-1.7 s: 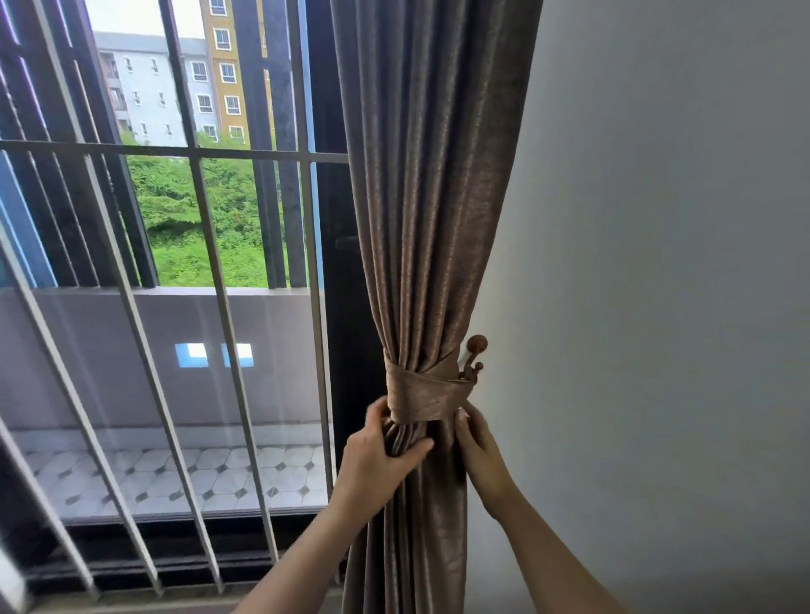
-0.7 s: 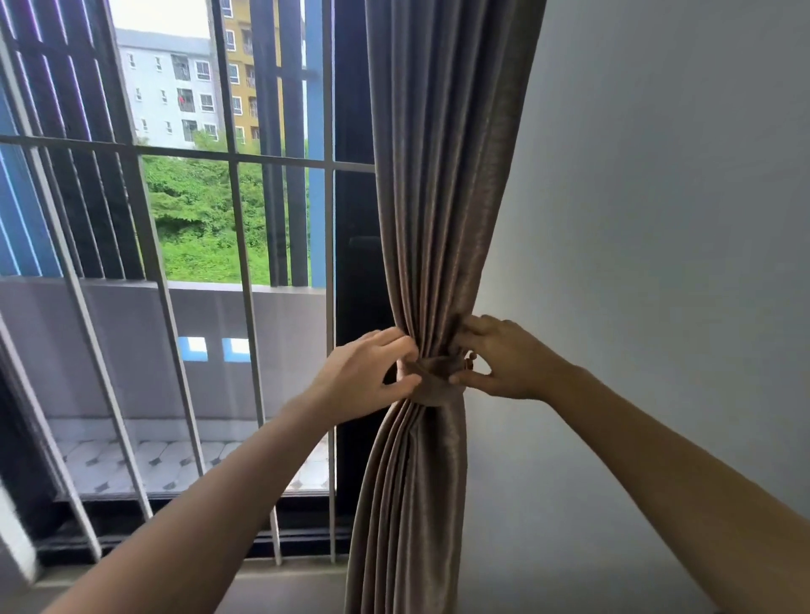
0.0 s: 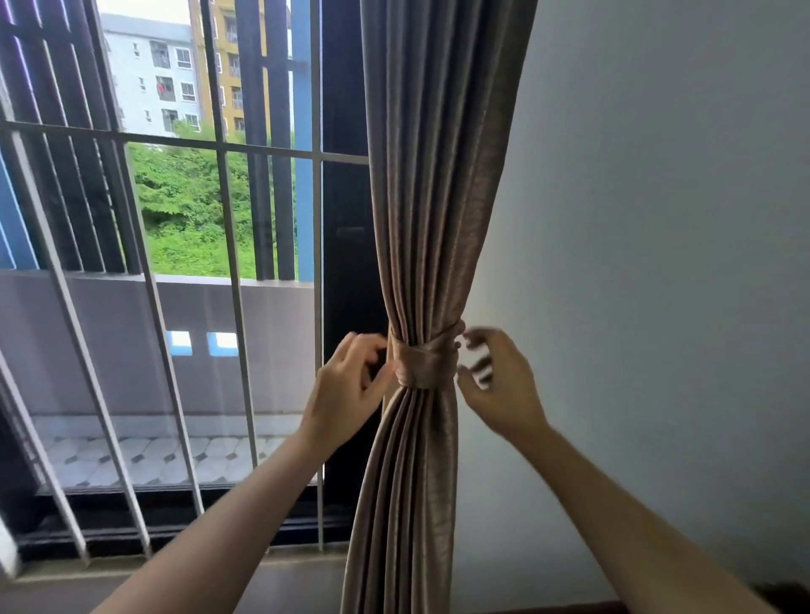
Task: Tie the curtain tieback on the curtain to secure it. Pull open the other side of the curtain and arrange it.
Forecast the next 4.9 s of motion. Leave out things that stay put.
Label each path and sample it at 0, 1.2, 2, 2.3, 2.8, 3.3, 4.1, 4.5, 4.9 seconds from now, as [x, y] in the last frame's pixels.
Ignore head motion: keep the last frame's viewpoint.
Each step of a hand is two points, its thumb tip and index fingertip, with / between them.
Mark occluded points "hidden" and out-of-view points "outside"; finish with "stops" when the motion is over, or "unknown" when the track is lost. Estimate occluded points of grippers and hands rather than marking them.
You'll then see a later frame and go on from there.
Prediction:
brown pleated curtain: [429, 253] [432, 251] [440, 250] [439, 252] [439, 247] [455, 263] hidden hidden hidden
brown fabric tieback: [425, 365] [425, 365] [425, 365] [440, 368] [435, 364] [455, 365] hidden hidden hidden
left hand: [397, 365]/[392, 351] [416, 411]/[396, 430] [399, 365]/[399, 356] [422, 348]/[423, 341] [416, 328]/[417, 327] [300, 306]/[300, 295] outside outside unknown
right hand: [458, 369]/[460, 341] [434, 406]/[445, 414] [484, 361]/[481, 358] [464, 340]/[457, 328] [454, 327]/[456, 326] [324, 327]/[323, 317] outside outside outside

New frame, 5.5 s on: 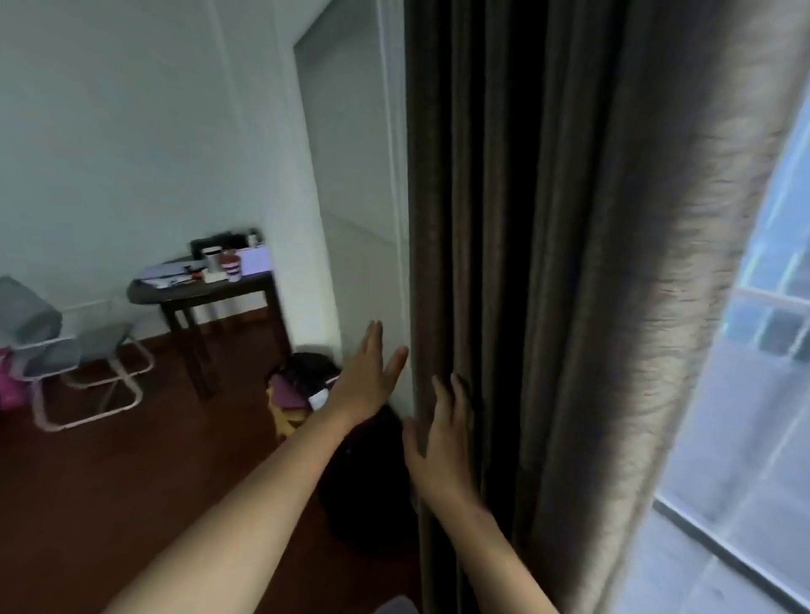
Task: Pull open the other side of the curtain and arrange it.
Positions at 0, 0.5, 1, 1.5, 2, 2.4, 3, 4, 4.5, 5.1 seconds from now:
brown pleated curtain: [570, 304] [586, 286] [609, 336] [654, 341] [643, 336] [628, 271] [643, 314] [653, 299] [671, 303] [657, 309]
left hand: [413, 346]/[382, 316] [452, 292]/[450, 275] [453, 297]/[473, 270] [457, 316]/[487, 309] [459, 342]/[481, 335] [455, 318]/[479, 310] [452, 332]/[465, 337] [458, 327]/[470, 331] [471, 334]/[485, 342] [475, 335]/[484, 339]
right hand: [411, 413]/[438, 373] [450, 311]/[481, 277] [466, 362]/[490, 334] [470, 430]/[494, 392] [440, 424]/[464, 394] [469, 301]/[507, 270] [441, 419]/[466, 375] [486, 375]/[495, 360] [469, 408]/[478, 374] [473, 353]/[484, 326]

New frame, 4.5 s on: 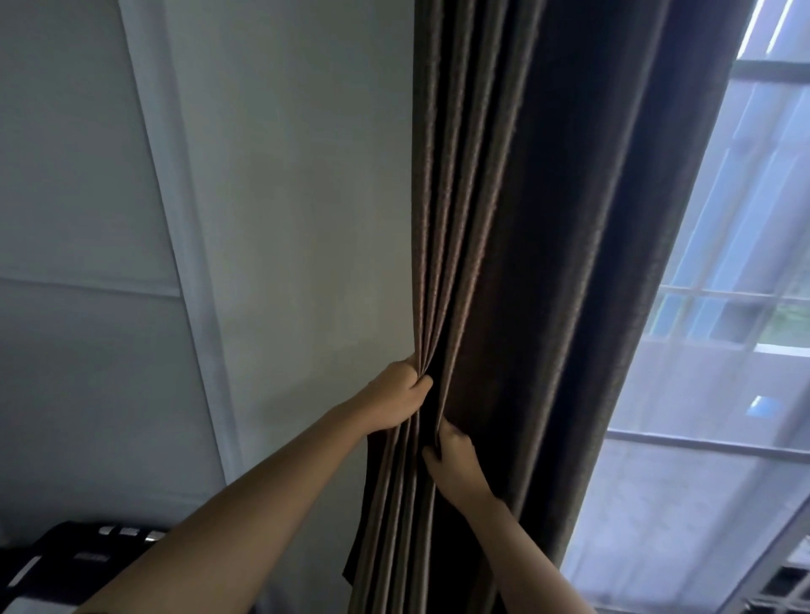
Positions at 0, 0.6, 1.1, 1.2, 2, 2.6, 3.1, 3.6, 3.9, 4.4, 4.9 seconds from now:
brown pleated curtain: [532, 297] [526, 303] [536, 283] [533, 283] [527, 308] [518, 311] [483, 295] [480, 294] [488, 291] [483, 275] [476, 268]
left hand: [428, 374]/[430, 376] [419, 374]/[413, 376] [444, 369]/[434, 377] [442, 367]/[434, 374] [458, 388]/[445, 400] [452, 387]/[430, 407] [455, 389]/[443, 401] [465, 382]/[448, 401] [485, 394]/[465, 410] [458, 393]/[443, 414] [450, 402]/[439, 414]
right hand: [429, 449]/[415, 413] [466, 389]/[461, 359] [503, 322]/[521, 285] [498, 338]/[514, 293] [438, 453]/[443, 401] [500, 415]/[515, 368] [486, 448]/[471, 397] [444, 459]/[446, 386] [443, 474]/[436, 402] [504, 372]/[503, 357] [488, 333]/[452, 338]

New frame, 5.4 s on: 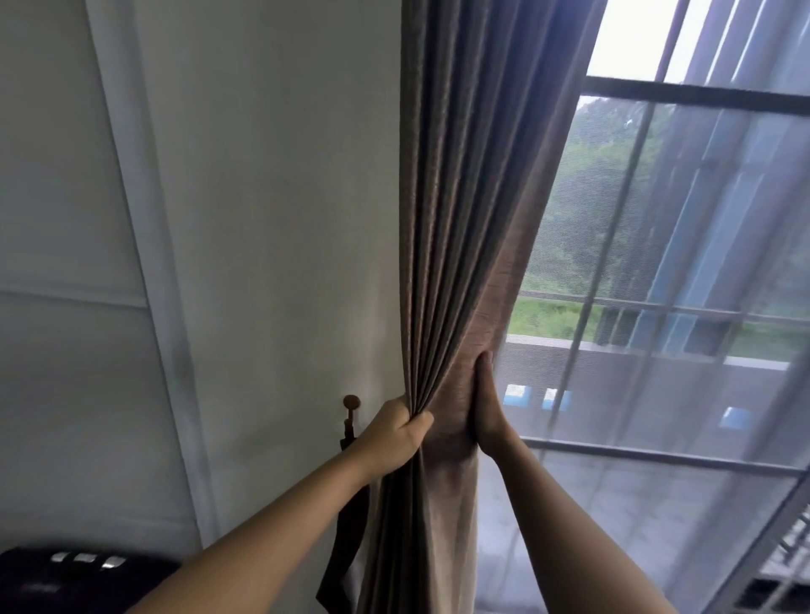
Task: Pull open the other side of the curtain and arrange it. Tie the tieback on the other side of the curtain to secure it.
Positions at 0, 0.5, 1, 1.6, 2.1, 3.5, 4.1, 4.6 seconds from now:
brown pleated curtain: [458, 291] [462, 284] [456, 293] [457, 301] [463, 303] [447, 306] [329, 303] [295, 300]
brown fabric tieback: [349, 532] [349, 532] [349, 532] [349, 532] [349, 532] [349, 532] [349, 532] [360, 487]
left hand: [429, 410]/[425, 425] [430, 376]/[424, 361] [424, 381]/[417, 371] [434, 388]/[426, 374] [474, 395]/[461, 381] [464, 393]/[458, 372] [359, 361]/[358, 332] [321, 350]/[324, 321]
right hand: [478, 346]/[445, 350] [479, 346]/[446, 360] [479, 347]/[439, 363] [472, 380]/[433, 379] [454, 414]/[426, 407] [437, 415]/[411, 413] [378, 429]/[388, 429] [359, 453]/[363, 451]

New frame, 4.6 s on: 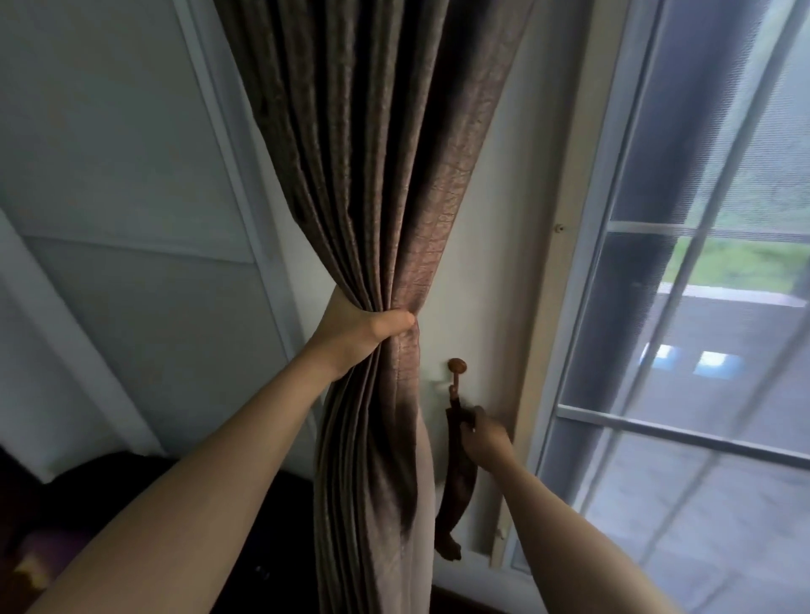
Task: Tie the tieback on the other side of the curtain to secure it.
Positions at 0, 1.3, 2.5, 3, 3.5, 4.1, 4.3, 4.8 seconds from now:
brown pleated curtain: [380, 260] [538, 256] [608, 266] [610, 268] [602, 263] [604, 257] [608, 252] [608, 251]
brown fabric tieback: [461, 475] [659, 494] [665, 587] outside [590, 522] [613, 547] [611, 536] [575, 495]
left hand: [412, 320]/[415, 285] [572, 354]/[562, 331] [635, 331]/[606, 306] [645, 329]/[594, 324] [634, 329]/[592, 324] stops
right hand: [460, 422]/[464, 419] [623, 480]/[614, 463] [587, 501]/[606, 420] [539, 505]/[551, 420] [555, 442]/[574, 422] [550, 436]/[560, 413] [546, 430]/[562, 433] [549, 415]/[574, 411]

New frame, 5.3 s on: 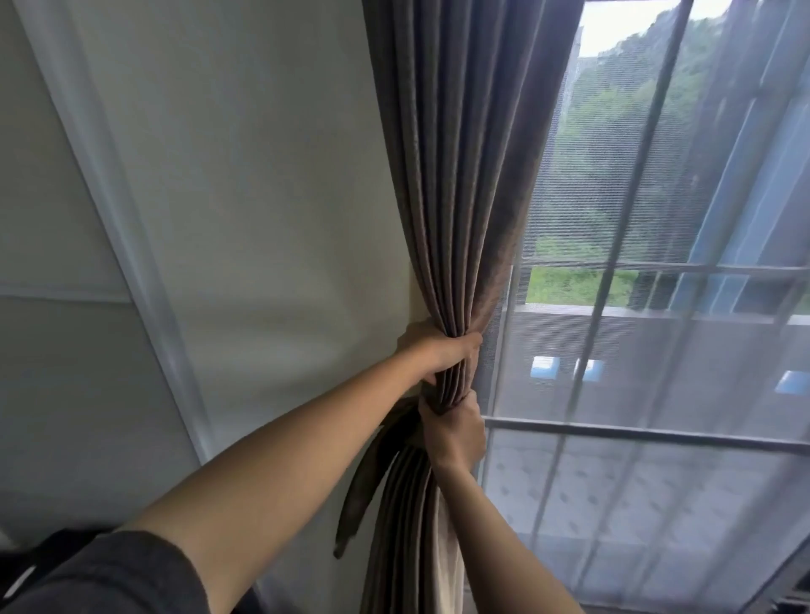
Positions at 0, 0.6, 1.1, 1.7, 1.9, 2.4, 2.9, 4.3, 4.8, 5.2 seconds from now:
brown pleated curtain: [459, 272] [451, 275] [463, 293] [449, 321] [449, 322] [440, 321] [444, 317] [445, 323] [448, 325] [447, 318]
brown fabric tieback: [390, 443] [405, 458] [411, 439] [433, 460] [442, 457] [436, 466] [439, 469] [449, 462] [455, 451] [441, 435]
left hand: [485, 341]/[453, 329] [418, 421]/[416, 417] [388, 412]/[384, 418] [415, 430]/[418, 439] [426, 436]/[443, 446] [424, 432]/[449, 445] [424, 436]/[439, 440] [407, 433]/[417, 447] [491, 479]/[461, 480] [449, 443]/[444, 443]
right hand: [424, 394]/[452, 398] [416, 416]/[444, 401] [429, 402]/[441, 399] [427, 436]/[433, 406] [463, 450]/[468, 411] [448, 471]/[434, 456] [452, 454]/[454, 459] [461, 429]/[448, 435] [467, 430]/[456, 425] [429, 432]/[436, 422]

